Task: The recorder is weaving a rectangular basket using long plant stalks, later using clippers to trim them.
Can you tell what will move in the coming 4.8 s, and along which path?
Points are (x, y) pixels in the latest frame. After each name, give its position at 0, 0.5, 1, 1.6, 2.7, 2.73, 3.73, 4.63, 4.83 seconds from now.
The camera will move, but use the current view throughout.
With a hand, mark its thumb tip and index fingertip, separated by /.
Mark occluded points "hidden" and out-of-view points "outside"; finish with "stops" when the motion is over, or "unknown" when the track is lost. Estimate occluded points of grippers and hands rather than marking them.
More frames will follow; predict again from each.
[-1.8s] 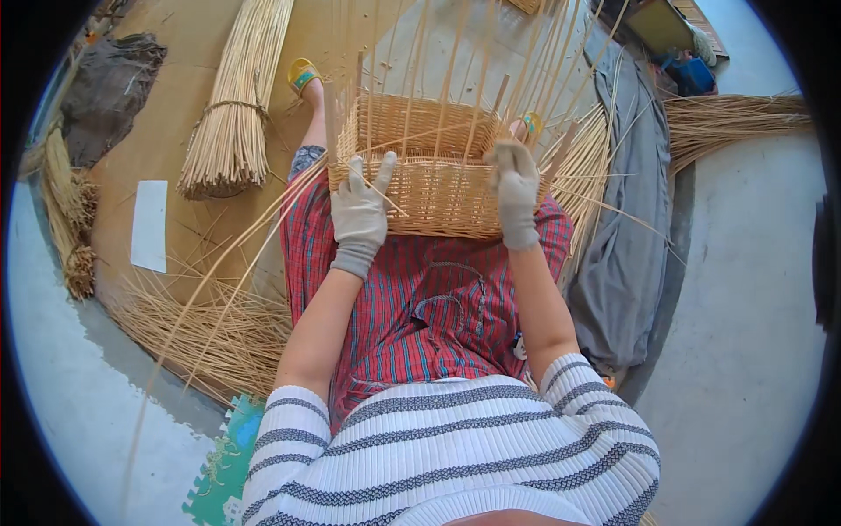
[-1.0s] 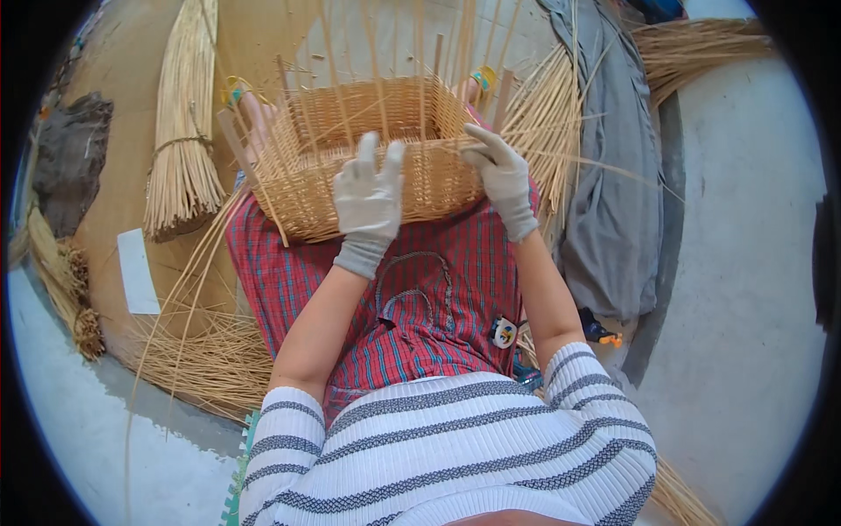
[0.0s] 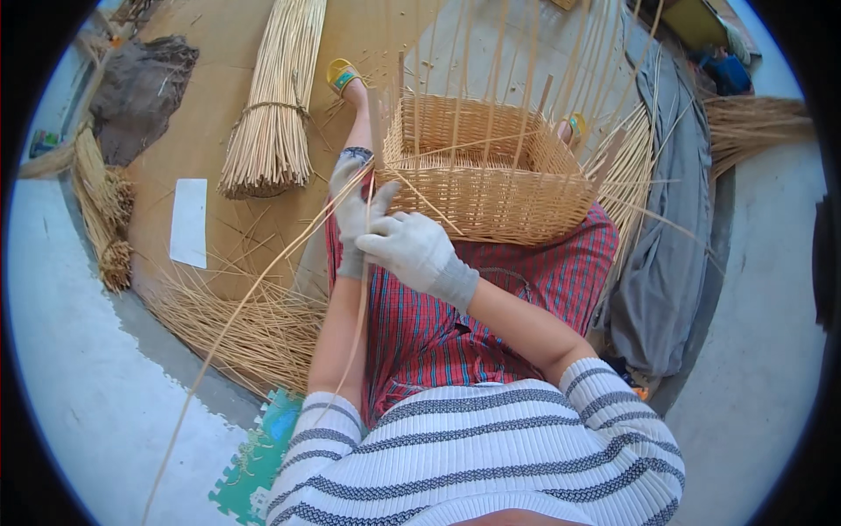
thin plant stalk: (364, 283) (486, 175) (470, 148) (569, 186) hidden hidden hidden hidden hidden
left hand: (382, 187)/(354, 164) (399, 183)/(394, 152) (396, 167)/(383, 150) (458, 201)/(467, 163) (409, 201)/(399, 170) (418, 203)/(409, 169) (389, 186)/(380, 182) (398, 168)/(383, 151) (396, 165)/(381, 152)
right hand: (373, 259)/(366, 244) (475, 174)/(472, 176) (496, 133)/(498, 117) (560, 180)/(561, 172) (483, 170)/(474, 169) (480, 164)/(473, 161) (479, 189)/(479, 172) (436, 129)/(437, 115) (433, 112)/(446, 71)

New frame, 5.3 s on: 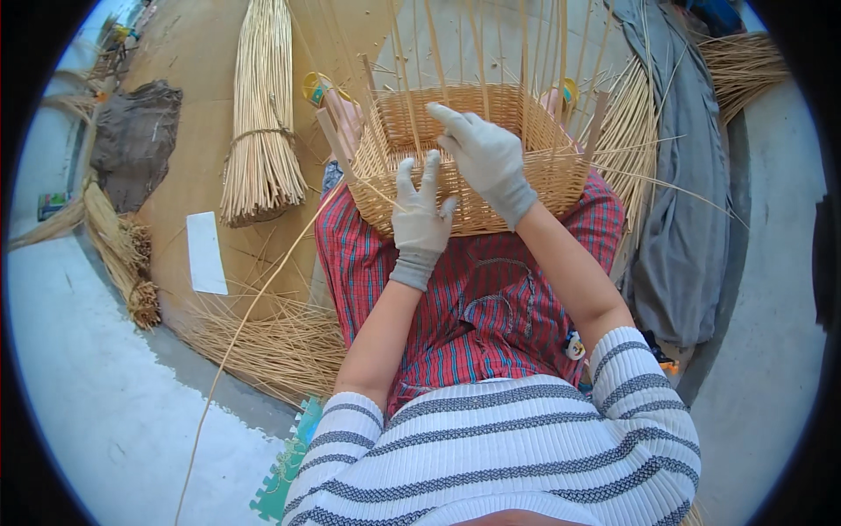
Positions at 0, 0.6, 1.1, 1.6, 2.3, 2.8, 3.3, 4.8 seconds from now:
long plant stalk: (239, 329) (239, 329) (239, 329) (220, 371) (410, 175) (461, 151) (422, 177) hidden
short plant stalk: (378, 193) (392, 201) (381, 169) hidden hidden hidden hidden hidden
left hand: (450, 199)/(434, 158) (368, 188)/(345, 174) (392, 169)/(369, 169) (375, 187)/(361, 171) (293, 142)/(348, 133) (371, 178)/(362, 160) (377, 170)/(358, 156) (399, 178)/(374, 161)
right hand: (448, 138)/(438, 106) (403, 216)/(398, 179) (414, 129)/(416, 95) (348, 226)/(324, 208) (462, 157)/(451, 155) (454, 148)/(453, 142) (462, 171)/(460, 133) (500, 286)/(499, 262)

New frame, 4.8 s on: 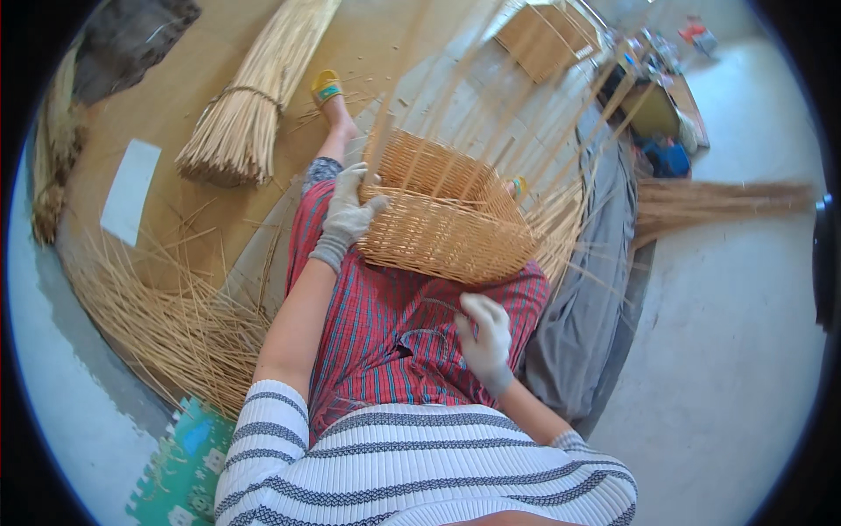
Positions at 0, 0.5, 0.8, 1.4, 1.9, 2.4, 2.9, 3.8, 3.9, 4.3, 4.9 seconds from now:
rectangular woven basket: (444, 213) (449, 219) (449, 219) (449, 219) (449, 219) (431, 204) (486, 204) (428, 232) (431, 239) (431, 221) (440, 219)
small white tape measure: hidden (506, 319) (545, 223) (574, 202) (566, 235) hidden hidden (486, 372) stops
left hand: (387, 200)/(372, 176) (477, 307)/(479, 300) (442, 191)/(439, 185) (346, 100)/(346, 94) (369, 110)/(355, 92) (517, 248)/(514, 218) (500, 223)/(518, 182) (370, 197)/(364, 175) (375, 209)/(366, 189) (366, 191)/(351, 171) (493, 249)/(503, 234)
right hand: (455, 318)/(466, 296) (499, 319)/(511, 295) (538, 234)/(543, 204) (566, 195)/(571, 196) (568, 239)/(567, 241) (489, 351)/(494, 332) (513, 247)/(498, 229) (505, 229)/(523, 216) (500, 244)/(517, 233) (517, 274)/(522, 259) (531, 264)/(540, 250)

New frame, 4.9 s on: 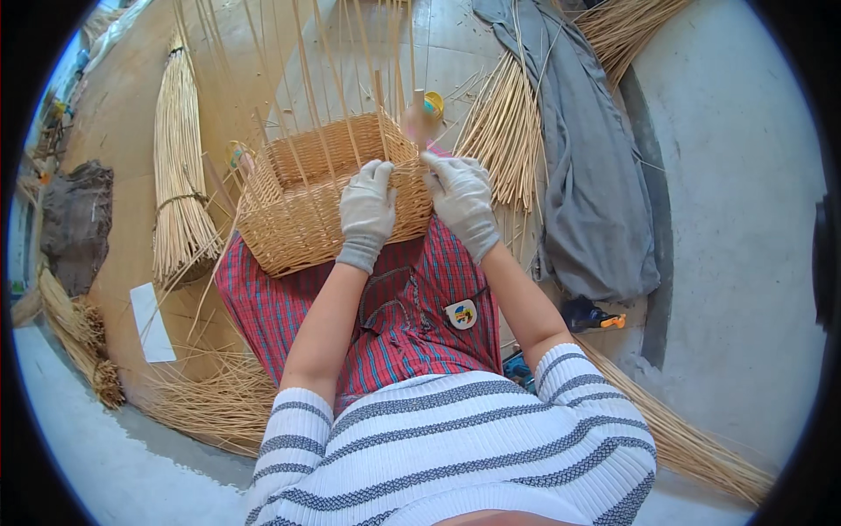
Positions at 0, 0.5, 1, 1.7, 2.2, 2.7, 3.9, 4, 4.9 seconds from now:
thin plant stalk: (208, 287) (208, 287) (208, 287) (208, 287) (221, 310) (205, 285) (205, 285) (205, 285) (190, 297)
left hand: (390, 188)/(386, 169) (399, 197)/(397, 170) (386, 204)/(374, 165) (244, 231)/(237, 234) (261, 216)/(234, 207) (267, 212)/(261, 197) (318, 219)/(302, 181) (317, 220)/(304, 182) (260, 206)/(234, 207)
right hand: (432, 178)/(430, 158) (429, 149)/(429, 142) (403, 165)/(405, 156) (338, 242)/(328, 235) (251, 261)/(227, 249) (269, 163)/(267, 146) (353, 145)/(351, 130) (370, 152)/(367, 140) (263, 263)/(250, 256)

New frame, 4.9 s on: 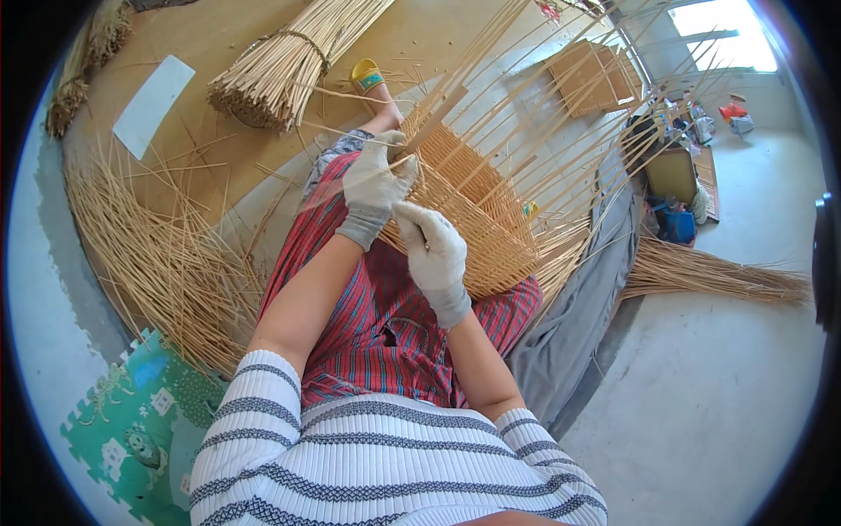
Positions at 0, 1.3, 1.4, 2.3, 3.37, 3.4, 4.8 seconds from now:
rectangular woven basket: (463, 213) (446, 204) (450, 205) (470, 220) (474, 229) (472, 232) (464, 213)
left hand: (416, 162)/(396, 134) (454, 237)/(477, 211) (463, 239)/(486, 212) (409, 162)/(405, 150) (422, 199)/(460, 181) (424, 195)/(462, 176) (417, 218)/(411, 184)
right hand: (401, 218)/(399, 201) (523, 195)/(538, 182) (528, 197)/(547, 186) (455, 146)/(469, 125) (539, 291)/(548, 283) (534, 304)/(541, 296) (537, 344)/(544, 336)

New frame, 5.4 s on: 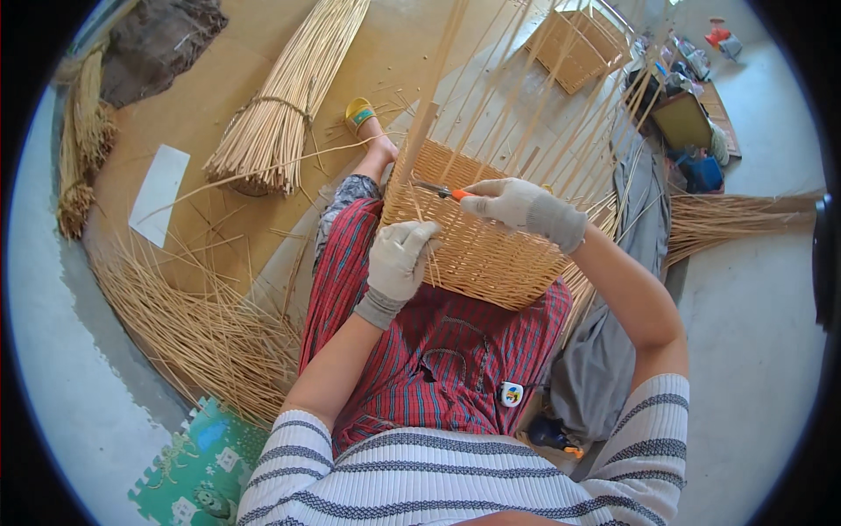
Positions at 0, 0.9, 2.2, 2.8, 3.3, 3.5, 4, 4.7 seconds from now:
rectangular woven basket: (476, 230) (461, 230) (462, 234) (462, 234) (462, 234) (460, 236) (462, 234) (483, 232)
orange-handled clippers: (452, 193) (449, 177) (456, 179) (456, 187) (452, 216) (442, 206) (491, 174) (531, 204)
left hand: (431, 242)/(434, 225) (445, 240)/(447, 221) (450, 244)/(461, 230) (458, 241)/(466, 233) (463, 314)/(478, 275) (443, 292)/(441, 275) (429, 275)/(428, 265) (453, 216)/(457, 204)
right hand: (462, 203)/(469, 200) (464, 186)/(478, 176) (482, 203)/(469, 156) (476, 209)/(465, 168) (460, 242)/(466, 197) (455, 229)/(452, 185) (488, 201)/(506, 161) (556, 210)/(539, 182)

